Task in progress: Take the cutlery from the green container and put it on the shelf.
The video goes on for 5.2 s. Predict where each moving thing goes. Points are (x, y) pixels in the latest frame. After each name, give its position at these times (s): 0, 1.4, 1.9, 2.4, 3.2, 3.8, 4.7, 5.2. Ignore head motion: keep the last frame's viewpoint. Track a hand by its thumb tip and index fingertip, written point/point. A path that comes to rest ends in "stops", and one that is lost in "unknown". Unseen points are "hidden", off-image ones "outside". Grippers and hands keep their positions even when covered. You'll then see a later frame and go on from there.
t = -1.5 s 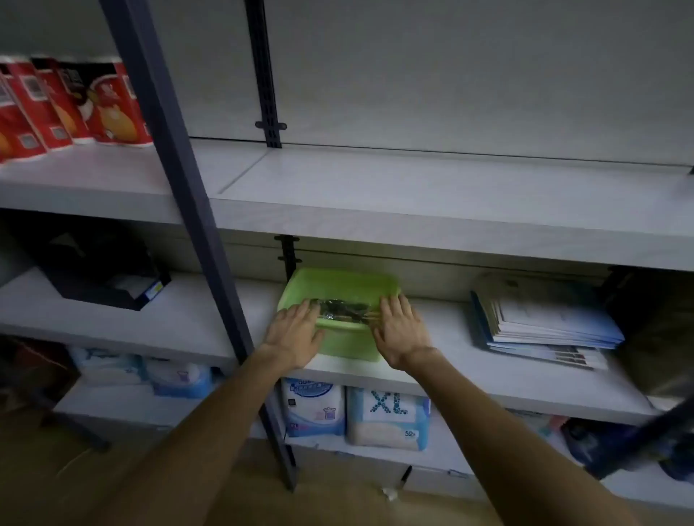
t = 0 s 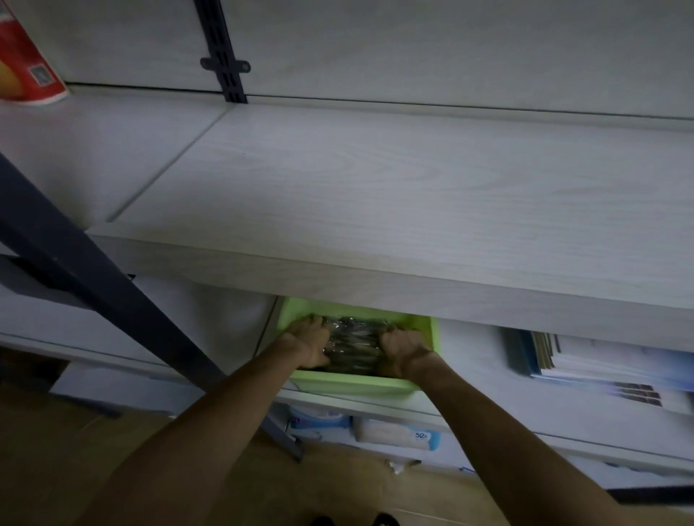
bunch of wrapped wooden chopsticks: hidden (356, 318) (342, 315) (338, 311) (315, 285) (486, 349) hidden hidden
bunch of metal spoons: (356, 342) (357, 331) (361, 333) (364, 336) (433, 311) (608, 385) hidden hidden
left hand: (328, 358)/(328, 327) (320, 326)/(322, 323) (300, 311)/(307, 298) (295, 315)/(289, 303) (303, 301)/(285, 306) (416, 390)/(396, 414) unknown
right hand: (379, 357)/(384, 340) (384, 329)/(389, 328) unknown

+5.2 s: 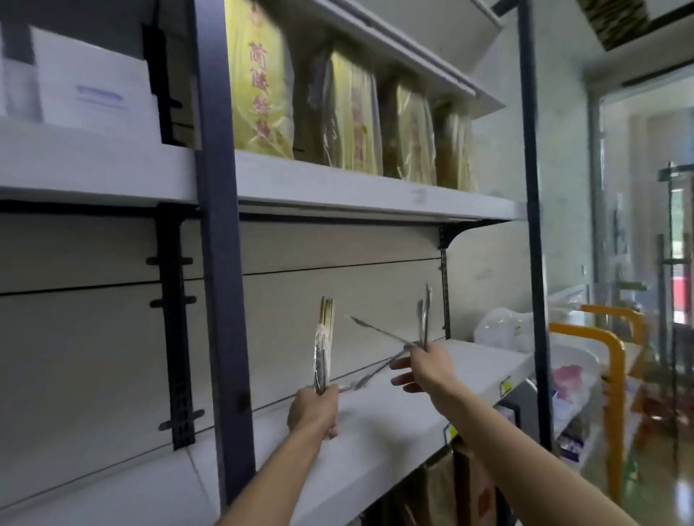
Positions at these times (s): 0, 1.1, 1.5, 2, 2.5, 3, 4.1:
bunch of wrapped wooden chopsticks: (324, 342) (372, 374) (365, 378) (373, 371) (370, 366) (389, 335) (424, 365)
bunch of metal spoons: (403, 338) (348, 383) (339, 389) (340, 393) (348, 394) (349, 399) (355, 398)
left hand: (332, 390)/(333, 401) (321, 405)/(311, 409) (314, 425)/(285, 410) (306, 411)/(294, 405) (308, 418)/(302, 420) (331, 383)/(330, 392) (353, 381)/(322, 398)
right hand: (415, 350)/(404, 354) (354, 405)/(358, 399) (345, 393)/(352, 390) (350, 398)/(349, 399) (352, 390)/(363, 395) (345, 384)/(361, 390) (371, 369)/(367, 376)

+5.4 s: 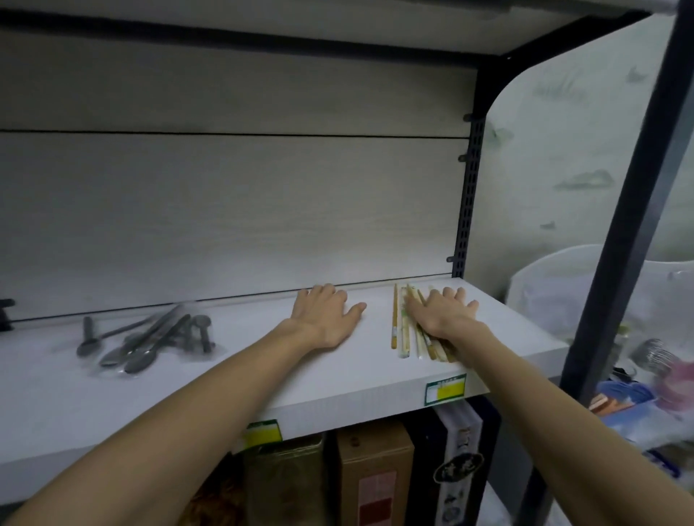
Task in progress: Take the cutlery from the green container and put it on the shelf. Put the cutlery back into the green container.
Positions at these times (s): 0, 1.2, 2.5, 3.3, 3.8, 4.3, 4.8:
bunch of wrapped wooden chopsticks: (421, 323) (403, 322) stops
bunch of metal spoons: (146, 338) (105, 357) hidden hidden hidden hidden hidden
left hand: (361, 302)/(342, 303) (15, 384)/(24, 352) outside outside outside outside outside
right hand: (408, 293)/(433, 295) (104, 358)/(135, 330) outside outside outside outside outside

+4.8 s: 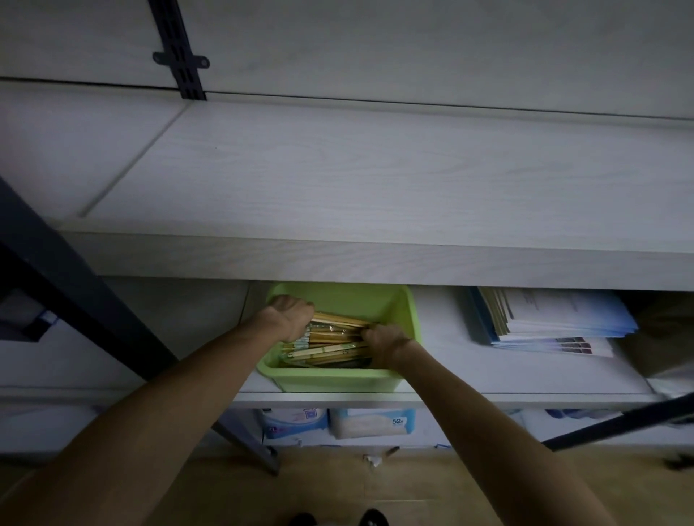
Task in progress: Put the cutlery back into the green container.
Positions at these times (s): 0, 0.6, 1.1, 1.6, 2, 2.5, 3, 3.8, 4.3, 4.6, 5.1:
second bunch of wooden chopsticks: (336, 322) (337, 319) (338, 300) (406, 294) outside outside outside outside outside outside outside
thick bunch of wrapped chopsticks: (331, 351) (327, 349) (348, 324) (425, 319) outside outside outside outside outside outside outside
left hand: (296, 317)/(301, 312) (305, 314)/(304, 309) (318, 309)/(292, 318) (383, 315)/(350, 331) outside outside outside outside outside outside outside
right hand: (361, 354)/(369, 338) (366, 342)/(377, 345) (378, 319)/(391, 315) (486, 322)/(489, 312) outside outside outside outside outside outside outside

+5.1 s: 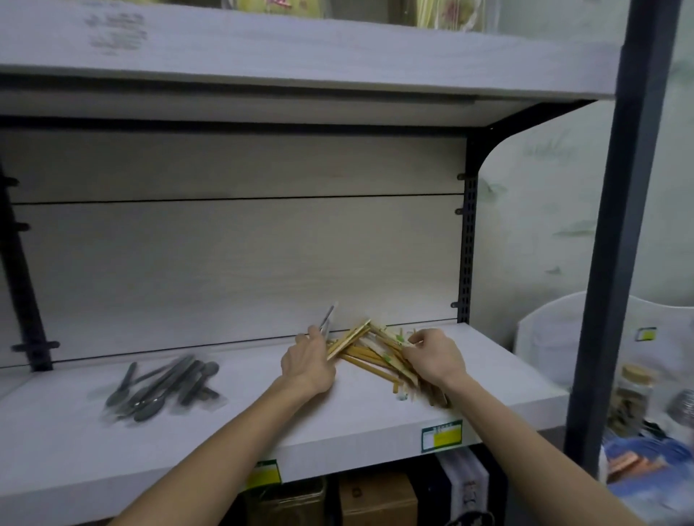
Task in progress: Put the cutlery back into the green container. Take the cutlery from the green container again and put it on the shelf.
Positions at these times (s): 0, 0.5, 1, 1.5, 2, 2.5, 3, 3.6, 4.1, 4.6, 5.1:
bunch of metal spoons: (163, 387) (163, 387) (163, 387) (163, 387) (167, 381) (144, 390) (75, 419) hidden hidden hidden hidden
second bunch of wooden chopsticks: (348, 341) (339, 363) (323, 371) (351, 358) (324, 365) (324, 365) (324, 365) hidden hidden hidden hidden
plastic-wrapped metal spoons: (326, 323) (322, 331) (292, 328) (241, 325) (156, 372) (121, 389) (64, 415) hidden hidden hidden hidden
left hand: (325, 362)/(314, 337) (351, 363)/(315, 353) (301, 349)/(289, 348) (245, 348)/(237, 347) (173, 369)/(155, 385) (124, 376)/(115, 350) outside outside outside outside outside
right hand: (408, 350)/(408, 355) (362, 348)/(381, 360) (334, 355)/(348, 346) (278, 365)/(288, 352) (179, 393)/(192, 393) (176, 372)/(188, 359) outside outside outside outside outside

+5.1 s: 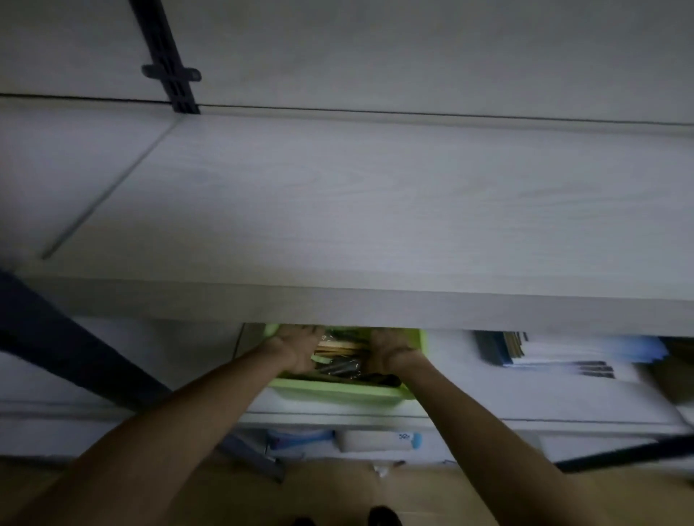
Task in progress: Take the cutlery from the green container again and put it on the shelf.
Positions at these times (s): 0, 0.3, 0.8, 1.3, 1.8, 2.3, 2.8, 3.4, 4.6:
thin bunch of wooden chopsticks: (340, 347) (331, 362) (341, 358) (340, 334) (344, 337) (345, 337) (342, 341) (345, 340) (375, 329)
bunch of wrapped spoons and chopsticks: (345, 369) (345, 369) (345, 369) (339, 364) (345, 360) (344, 358) (338, 359) (345, 358) (413, 371)
left hand: (315, 362)/(322, 326) (308, 360)/(310, 346) (300, 364)/(300, 363) (296, 320)/(311, 308) (300, 331)/(312, 315) (302, 332)/(310, 320) (298, 335)/(307, 322) (301, 336)/(307, 323) (315, 344)/(316, 341)
right hand: (366, 366)/(372, 342) (372, 365)/(377, 354) (365, 362)/(378, 352) (357, 376)/(375, 357) (372, 368)/(380, 357) (371, 369)/(377, 354) (362, 374)/(376, 356) (369, 368)/(381, 361) (446, 362)/(455, 350)

